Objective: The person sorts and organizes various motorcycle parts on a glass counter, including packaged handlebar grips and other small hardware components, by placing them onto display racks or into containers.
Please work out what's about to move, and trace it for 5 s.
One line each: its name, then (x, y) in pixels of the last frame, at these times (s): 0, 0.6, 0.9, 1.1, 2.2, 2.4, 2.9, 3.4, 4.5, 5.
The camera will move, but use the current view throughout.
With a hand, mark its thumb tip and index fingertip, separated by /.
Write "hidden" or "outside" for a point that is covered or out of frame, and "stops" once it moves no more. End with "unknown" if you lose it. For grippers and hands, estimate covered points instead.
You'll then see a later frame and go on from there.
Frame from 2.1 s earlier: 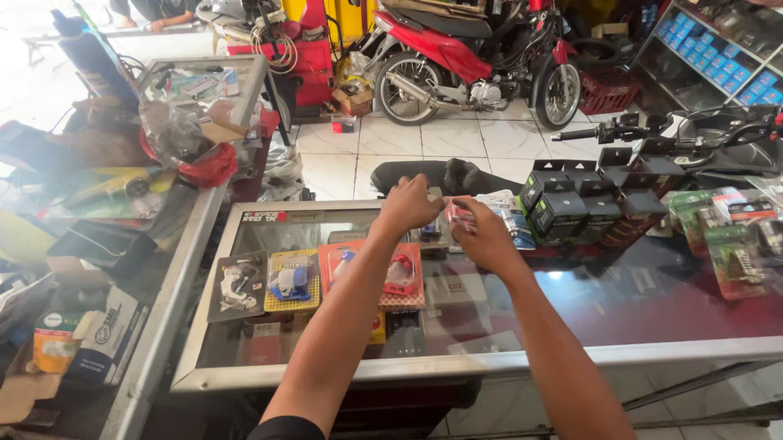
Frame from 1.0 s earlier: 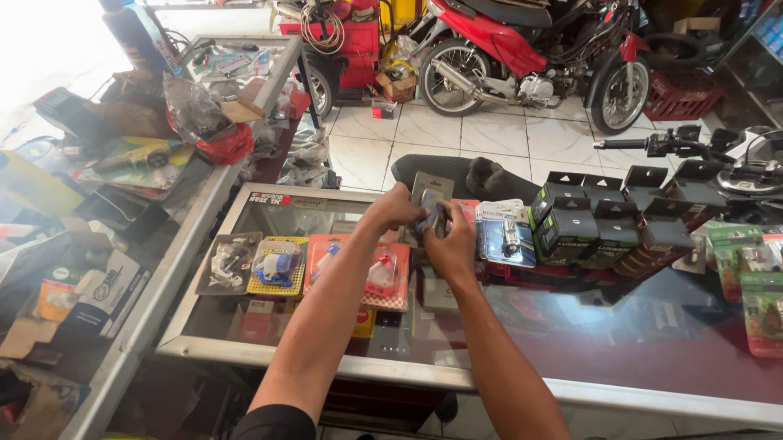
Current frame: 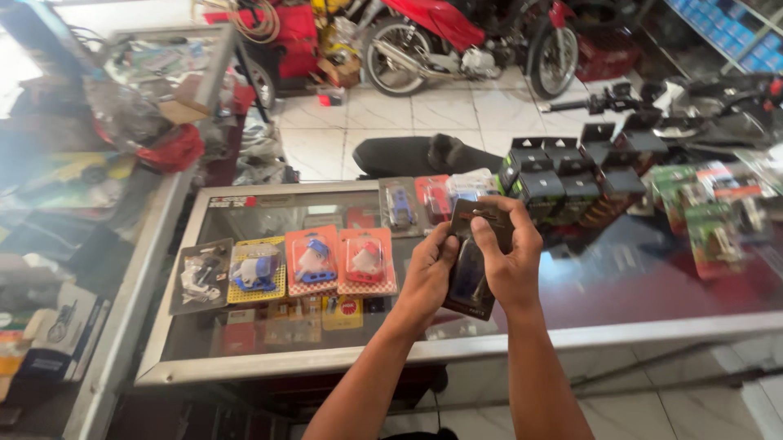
black blister pack with blue part: (472, 260) (492, 310) (548, 349) (604, 391) outside outside outside hidden hidden hidden
left hand: (454, 236)/(470, 227) (486, 276)/(502, 276) (549, 311)/(560, 317) (617, 353)/(626, 354) outside outside unknown
right hand: (477, 220)/(481, 204) (516, 270)/(516, 258) (585, 314)/(583, 319) (646, 363)/(642, 365) outside outside unknown

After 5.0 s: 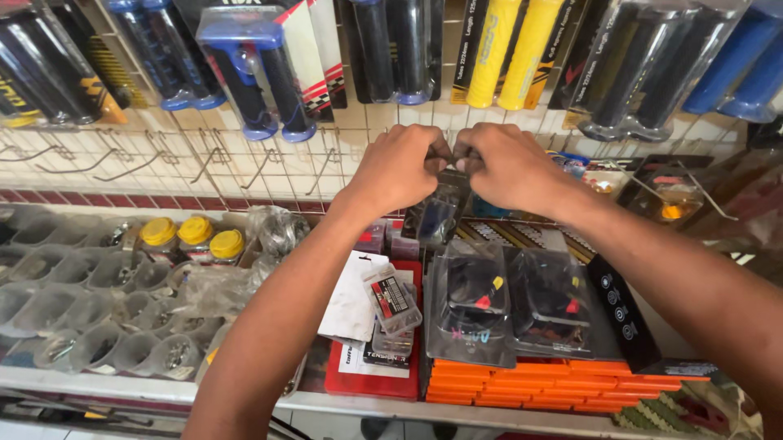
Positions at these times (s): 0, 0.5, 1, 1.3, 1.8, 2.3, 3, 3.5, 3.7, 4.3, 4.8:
black blister pack with blue part: (438, 208) (437, 212) (441, 212) (440, 211) (434, 196) (435, 181) (436, 180) (432, 181) stops
left hand: (437, 168)/(442, 158) (438, 170)/(442, 162) (443, 168)/(444, 162) (434, 178)/(434, 159) (428, 170)/(435, 150) (422, 149)/(430, 145) (422, 155)/(427, 141) (426, 153)/(419, 140) (422, 153)/(419, 141) (420, 163)/(418, 148) (415, 204)/(408, 176)
right hand: (469, 168)/(465, 162) (474, 170)/(463, 165) (478, 168)/(467, 159) (477, 176)/(461, 156) (468, 183)/(462, 157) (470, 203)/(467, 188) (469, 211)/(455, 183) (466, 211)/(452, 184) (467, 212)/(451, 184) (476, 212)/(449, 189) (441, 285)/(419, 229)

